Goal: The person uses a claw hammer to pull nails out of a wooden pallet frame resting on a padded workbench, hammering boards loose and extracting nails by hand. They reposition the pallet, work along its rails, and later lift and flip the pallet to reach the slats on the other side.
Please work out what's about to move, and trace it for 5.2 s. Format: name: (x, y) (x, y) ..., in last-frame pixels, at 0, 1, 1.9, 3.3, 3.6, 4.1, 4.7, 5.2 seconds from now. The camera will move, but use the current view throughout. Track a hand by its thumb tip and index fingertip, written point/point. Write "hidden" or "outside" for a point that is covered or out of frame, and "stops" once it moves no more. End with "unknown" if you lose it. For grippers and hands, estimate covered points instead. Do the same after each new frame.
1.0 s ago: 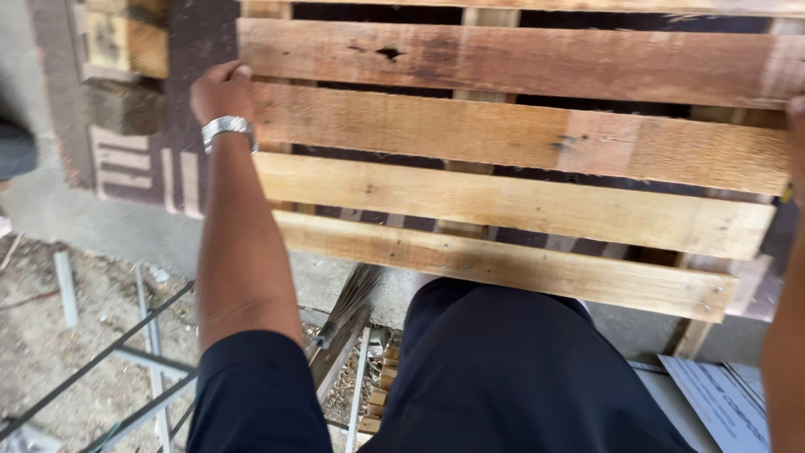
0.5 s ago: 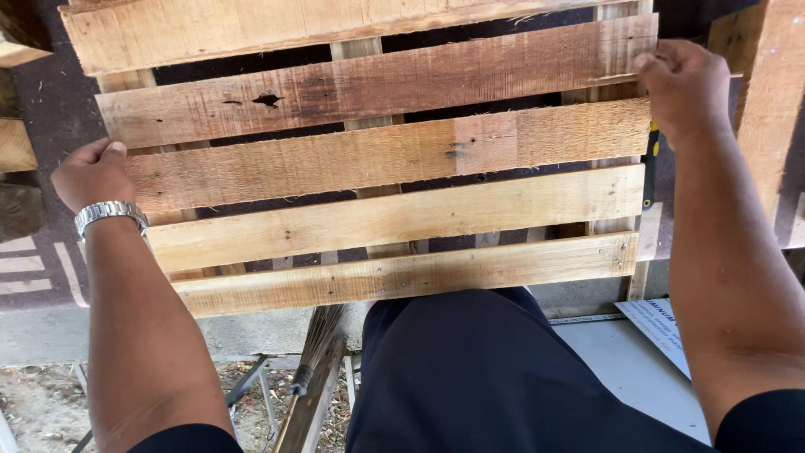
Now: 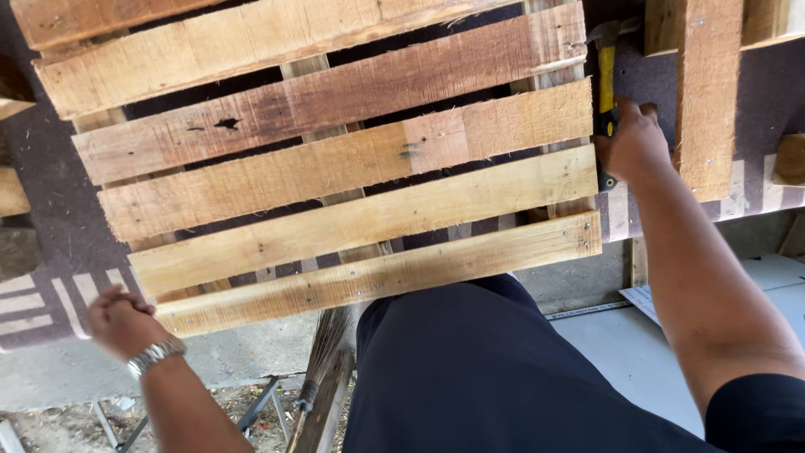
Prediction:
claw hammer with yellow and black handle: (606, 94) (623, 264) (578, 349) (661, 234) (661, 226) (655, 234) (672, 229) (709, 252)
small metal nail: hidden hidden hidden (612, 283) (606, 265) (616, 281) (579, 178) (585, 183)
left hand: (119, 307)/(118, 287) (329, 359)/(337, 359) (362, 324)/(370, 320) (611, 259)/(621, 271) (609, 260)/(599, 255) (613, 285)/(605, 272) (569, 174)/(571, 175) (575, 178)/(578, 176)
right hand: (594, 136)/(623, 89) (607, 269)/(607, 278) (567, 358)/(570, 358) (607, 276)/(610, 262) (609, 267)/(614, 257) (612, 274)/(620, 268) (649, 257)/(650, 251) (686, 266)/(691, 251)

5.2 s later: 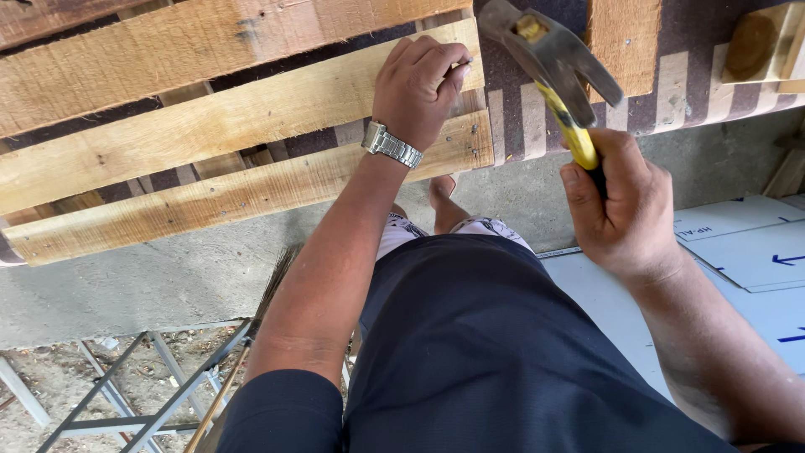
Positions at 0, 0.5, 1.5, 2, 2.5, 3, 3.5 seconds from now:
claw hammer with yellow and black handle: (570, 130) (563, 136) (557, 133) (546, 128) (529, 135) (530, 134) (532, 127)
left hand: (464, 65)/(462, 60) (463, 67)/(459, 60) (403, 112)/(377, 38) (415, 116)/(386, 39) (411, 118)/(391, 40) (396, 122)/(387, 44) (414, 124)/(394, 45)
right hand: (570, 163)/(578, 144) (565, 167)/(575, 139) (562, 178)/(560, 170) (552, 172)/(553, 164) (541, 159)/(517, 165) (535, 160)/(511, 164) (539, 160)/(525, 165)

